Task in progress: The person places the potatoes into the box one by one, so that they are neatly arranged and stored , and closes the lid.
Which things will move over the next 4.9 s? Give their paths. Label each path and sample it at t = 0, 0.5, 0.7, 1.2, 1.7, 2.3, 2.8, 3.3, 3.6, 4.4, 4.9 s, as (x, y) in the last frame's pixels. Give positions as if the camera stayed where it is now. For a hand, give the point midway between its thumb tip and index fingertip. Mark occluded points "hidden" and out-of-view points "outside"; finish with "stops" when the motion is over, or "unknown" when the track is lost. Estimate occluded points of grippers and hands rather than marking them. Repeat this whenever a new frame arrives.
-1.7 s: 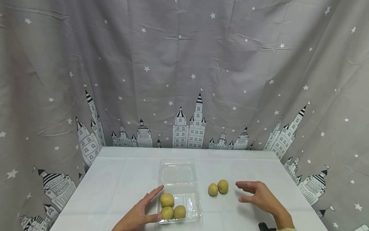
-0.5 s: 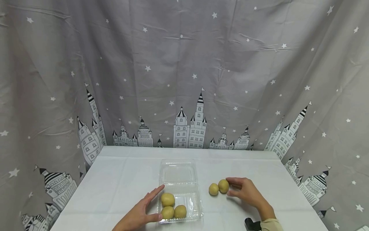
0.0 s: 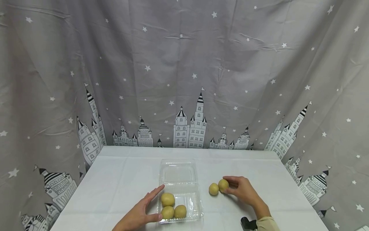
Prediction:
yellow potato: (224, 185) (227, 186) (228, 188) (226, 189) (217, 187) (196, 190) (187, 195) (184, 196) (182, 195) (181, 199) (182, 199)
right hand: (216, 184) (220, 183) (221, 185) (219, 186) (210, 186) (189, 188) (179, 195) (176, 194) (174, 194) (172, 196) (177, 194)

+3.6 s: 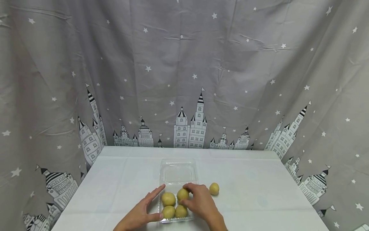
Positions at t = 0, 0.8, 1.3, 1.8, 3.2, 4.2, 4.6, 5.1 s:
right hand: (174, 194) (172, 196) (177, 194) (186, 188) (220, 188) (213, 185) (208, 186) (207, 186)

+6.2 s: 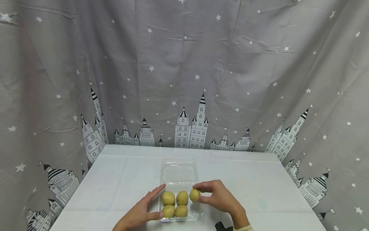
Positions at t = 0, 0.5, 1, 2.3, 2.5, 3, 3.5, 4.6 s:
small yellow potato: (195, 195) (191, 202) (191, 205) stops
clear plastic box with hinged lid: (180, 190) (180, 190) (180, 190) (180, 190) (180, 187) (181, 197) (181, 200) (180, 203)
left hand: (159, 198) (159, 198) (159, 198) (147, 176) (146, 176) (149, 178) (155, 183) (151, 212)
right hand: (188, 193) (183, 201) (184, 201) (196, 169) (196, 167) (191, 171) (192, 183) (195, 215)

